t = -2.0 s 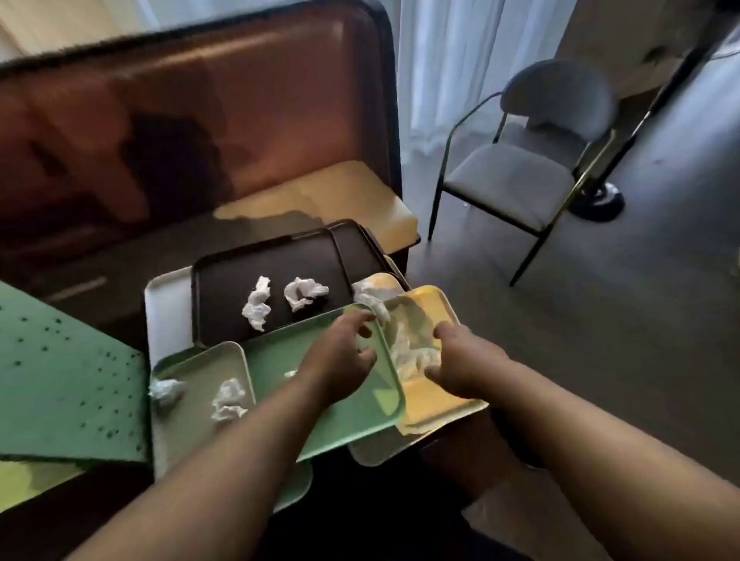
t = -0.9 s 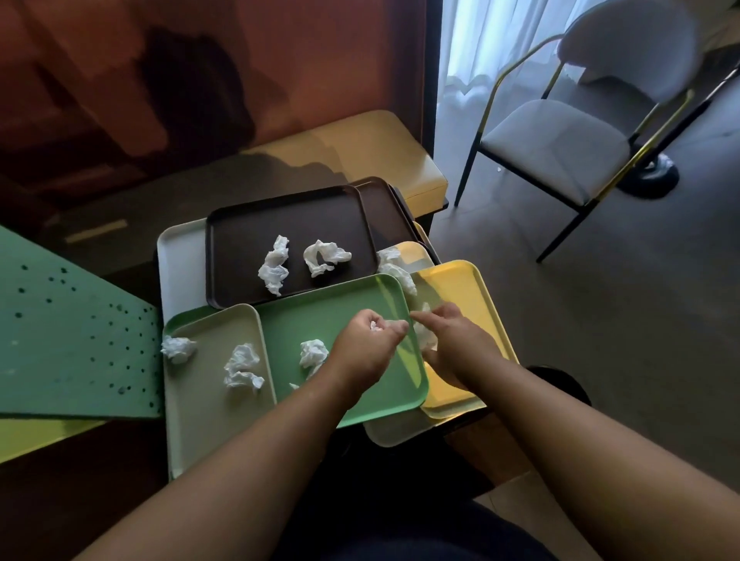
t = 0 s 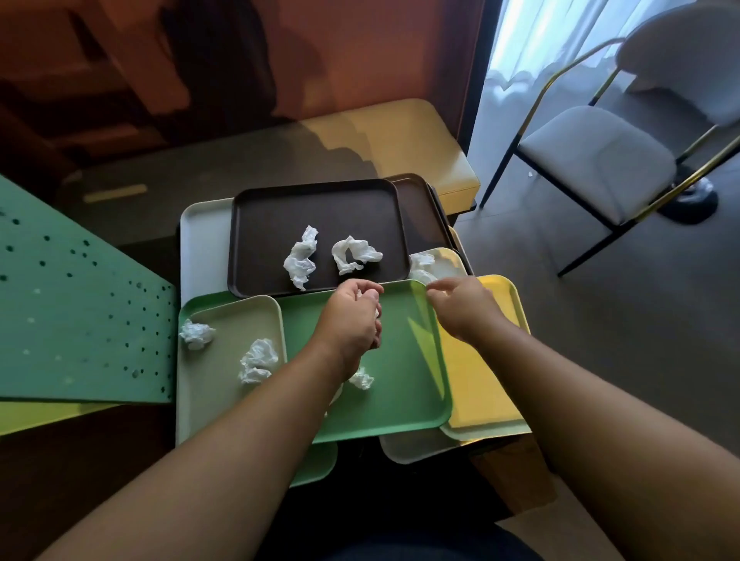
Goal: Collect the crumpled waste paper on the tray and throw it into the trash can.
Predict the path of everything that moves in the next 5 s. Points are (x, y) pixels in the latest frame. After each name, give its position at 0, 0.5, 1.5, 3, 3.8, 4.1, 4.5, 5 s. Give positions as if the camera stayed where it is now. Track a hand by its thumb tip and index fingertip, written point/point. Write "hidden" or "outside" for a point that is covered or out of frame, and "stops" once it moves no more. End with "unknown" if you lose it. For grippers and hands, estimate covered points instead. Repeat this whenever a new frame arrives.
crumpled white tissue: (422, 268) (419, 262) (276, 356) hidden hidden hidden hidden hidden
crumpled white tissue: (259, 361) (259, 361) hidden (253, 365) (219, 430) hidden hidden hidden
crumpled white tissue ball: (197, 334) (197, 334) (197, 334) (197, 334) (197, 334) (176, 338) (240, 359) (238, 362)
left hand: (369, 293)/(379, 293) (351, 290)/(367, 295) (251, 363)/(261, 340) (217, 391)/(225, 376) (194, 406)/(198, 396) (166, 377)/(195, 398) (236, 338)/(243, 336) (230, 347)/(231, 344)
right hand: (434, 286)/(426, 287) (432, 260)/(418, 263) (283, 386)/(260, 378) (232, 387)/(227, 364) (213, 360)/(190, 350) (191, 359)/(172, 360) (262, 355)/(243, 375) (280, 283)/(273, 251)

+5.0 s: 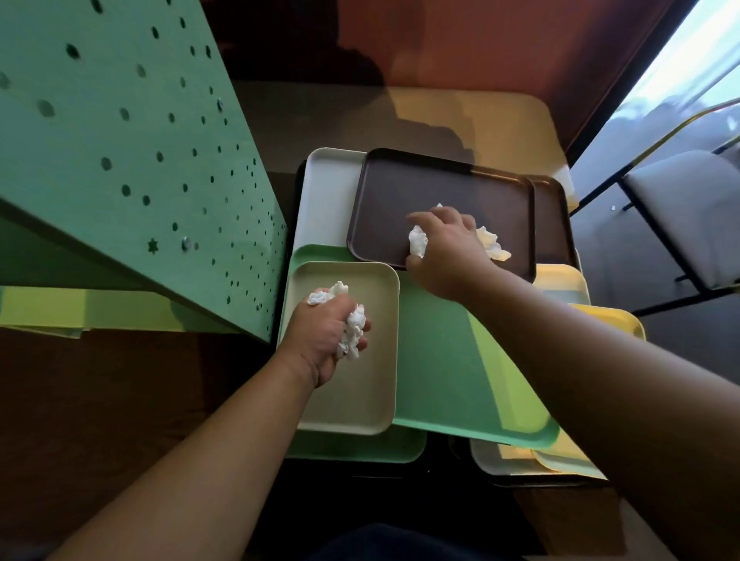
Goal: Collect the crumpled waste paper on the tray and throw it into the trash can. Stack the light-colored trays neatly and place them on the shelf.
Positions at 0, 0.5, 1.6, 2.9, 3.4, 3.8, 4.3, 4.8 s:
long crumpled white tissue: (420, 239) (386, 287) hidden hidden hidden hidden hidden hidden
curled crumpled white tissue: (491, 245) (491, 245) (530, 317) outside outside outside hidden hidden
small pale green tray: (590, 370) (590, 370) (590, 370) (590, 370) (590, 370) (590, 370) (590, 370) (638, 378)
left hand: (353, 307)/(356, 305) (378, 255)/(380, 265) (566, 267)/(555, 296) outside (730, 533)/(728, 500) outside (697, 404)/(682, 364) (593, 380)/(582, 342)
right hand: (412, 256)/(409, 220) (389, 282)/(390, 265) (545, 321)/(527, 329) outside outside outside/(737, 482) (685, 377)/(661, 366) (698, 372)/(679, 353)

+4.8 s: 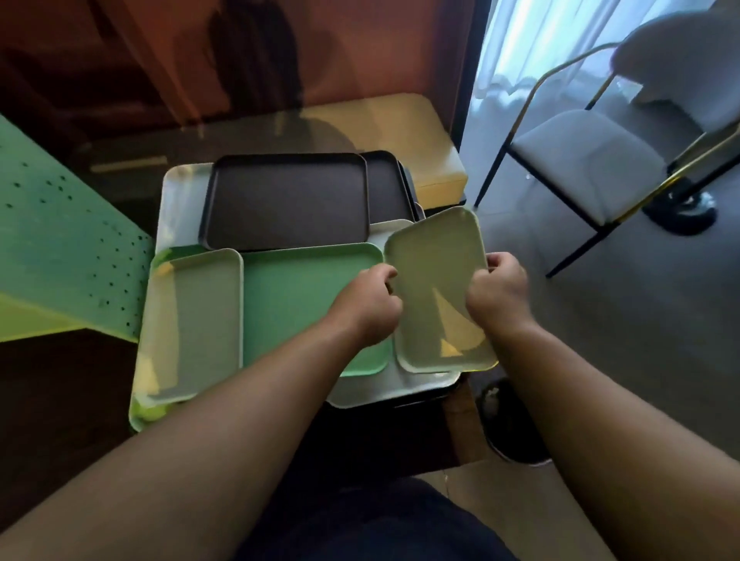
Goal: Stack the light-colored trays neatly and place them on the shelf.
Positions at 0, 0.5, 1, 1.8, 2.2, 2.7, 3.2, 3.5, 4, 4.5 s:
small pale green tray: (441, 291) (268, 260) (171, 326) (201, 342) (258, 325) (296, 327) (286, 315) (287, 317) (266, 237) (271, 195)
small pale green tray: (191, 326) (191, 326) (199, 326) (232, 343) (279, 329) hidden hidden hidden hidden hidden
large green tray: (306, 310) (306, 310) (306, 310) (306, 310) (306, 310) (306, 310) (306, 310) (301, 321) (282, 244) (285, 205)
left hand: (389, 298)/(391, 273) (213, 310)/(220, 315) (118, 370)/(126, 371) (142, 337)/(155, 337) (196, 310)/(196, 310) (201, 302)/(216, 307) (202, 327)/(209, 316) (220, 335)/(190, 315) (199, 259)/(188, 253) (204, 199)/(186, 193)
right hand: (484, 274)/(475, 264) (315, 244)/(315, 239) (226, 307)/(229, 295) (260, 316)/(240, 320) (309, 324)/(300, 311) (336, 283)/(331, 264) (334, 278)/(344, 253) (354, 302)/(387, 275) (344, 222)/(361, 193) (336, 185)/(353, 166)

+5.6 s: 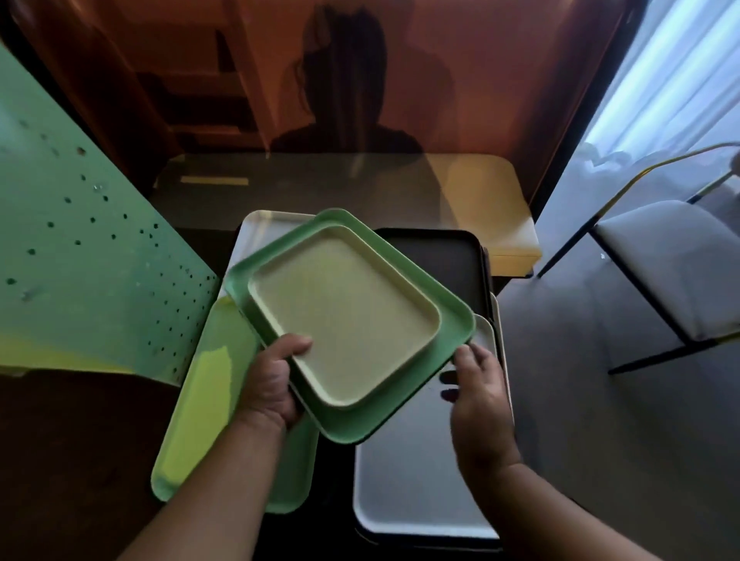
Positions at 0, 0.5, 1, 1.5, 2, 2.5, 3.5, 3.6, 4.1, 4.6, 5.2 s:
small pale green tray: (342, 313) (374, 392) (424, 409) (441, 398) (445, 382) (429, 318) (431, 314) (432, 317) (404, 347) (262, 465) (201, 463)
large green tray: (348, 324) (411, 417) (471, 441) (480, 423) (470, 391) (440, 311) (434, 308) (436, 310) (423, 345) (192, 525) (49, 521)
large white tray: (425, 434) (450, 427) (476, 413) (448, 409) hidden hidden hidden hidden hidden hidden hidden
dark brown tray: (439, 275) (439, 275) (439, 275) (439, 275) (439, 275) (437, 290) (433, 318) (434, 320) hidden hidden hidden
large green tray: (237, 399) (237, 399) (237, 399) (237, 399) (237, 399) (237, 399) (237, 399) (237, 399) (237, 399) (237, 399) (258, 415)
left hand: (310, 341)/(324, 321) (332, 422)/(344, 398) (375, 415)/(378, 388) (392, 371)/(374, 341) (414, 335)/(368, 329) (397, 299)/(367, 290) (402, 286)/(378, 288) (408, 285)/(375, 288) (361, 338)/(348, 299) (208, 475)/(214, 431) (134, 467)/(171, 414)
right hand: (459, 345)/(454, 340) (501, 403)/(500, 404) (519, 370)/(501, 382) (537, 366)/(512, 374) (485, 370)/(495, 366) (465, 308)/(476, 303) (470, 311)/(486, 305) (474, 317)/(479, 309) (454, 342)/(470, 294) (315, 424)/(326, 407) (320, 412)/(309, 428)

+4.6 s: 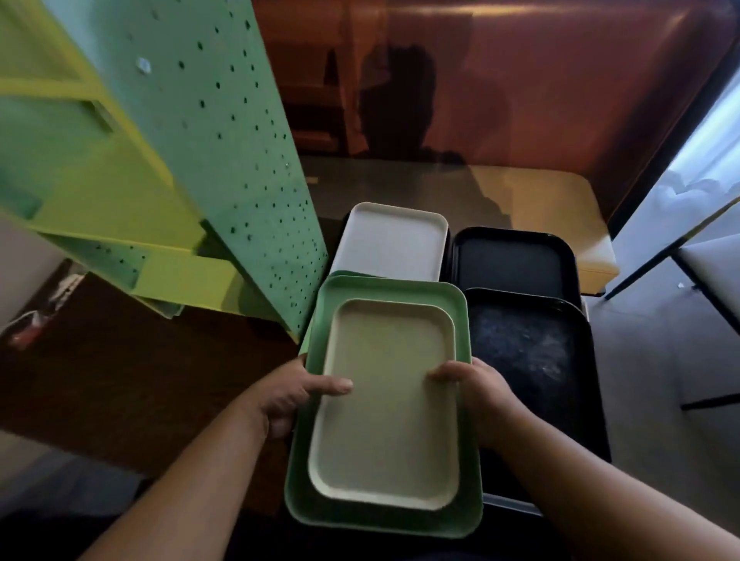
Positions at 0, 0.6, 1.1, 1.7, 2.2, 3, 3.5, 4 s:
small pale green tray: (386, 400) (341, 389) (351, 369) (432, 356) (487, 355) (471, 316) (464, 321) (479, 299)
large green tray: (386, 404) (342, 395) (353, 375) (434, 360) (488, 365) (471, 325) (464, 330) (480, 307)
large green tray: (321, 335) (354, 363) (385, 389) (451, 364) (474, 376) hidden hidden hidden
large white tray: (391, 244) (391, 244) (391, 244) (391, 244) (391, 244) (374, 275) (374, 289) (405, 287)
left hand: (356, 394)/(346, 368) (295, 382)/(309, 352) (307, 360)/(322, 334) (390, 346)/(386, 314) (447, 309)/(437, 297) (335, 326)/(318, 303) (327, 327)/(324, 321) (361, 347)/(378, 316)
right hand: (430, 375)/(435, 365) (421, 373)/(415, 383) (447, 362)/(454, 360) (533, 369)/(518, 356) (566, 354)/(541, 372) (533, 323)/(512, 342) (529, 329)/(508, 346) (554, 305)/(529, 319)

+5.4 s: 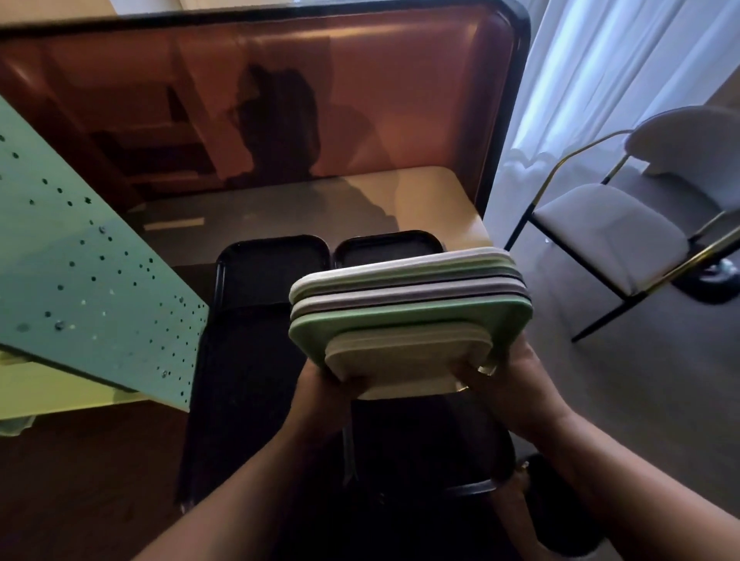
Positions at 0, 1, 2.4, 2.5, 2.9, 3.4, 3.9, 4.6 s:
small pale green tray: (407, 360) (425, 384) hidden hidden hidden hidden outside outside
small pale green tray: (407, 353) (425, 377) hidden hidden hidden hidden outside outside
large green tray: (409, 335) (435, 363) hidden hidden hidden hidden outside outside
dark brown tray: (409, 305) (435, 343) hidden hidden hidden hidden outside outside
large white tray: (409, 296) (434, 333) hidden hidden hidden hidden outside outside
dark brown tray: (408, 286) (434, 322) hidden hidden hidden hidden outside outside
large green tray: (406, 276) (433, 313) hidden hidden hidden hidden outside outside
large white tray: (402, 265) (433, 303) hidden hidden hidden outside outside outside
right hand: (453, 364)/(476, 316) (474, 393)/(491, 358) unknown

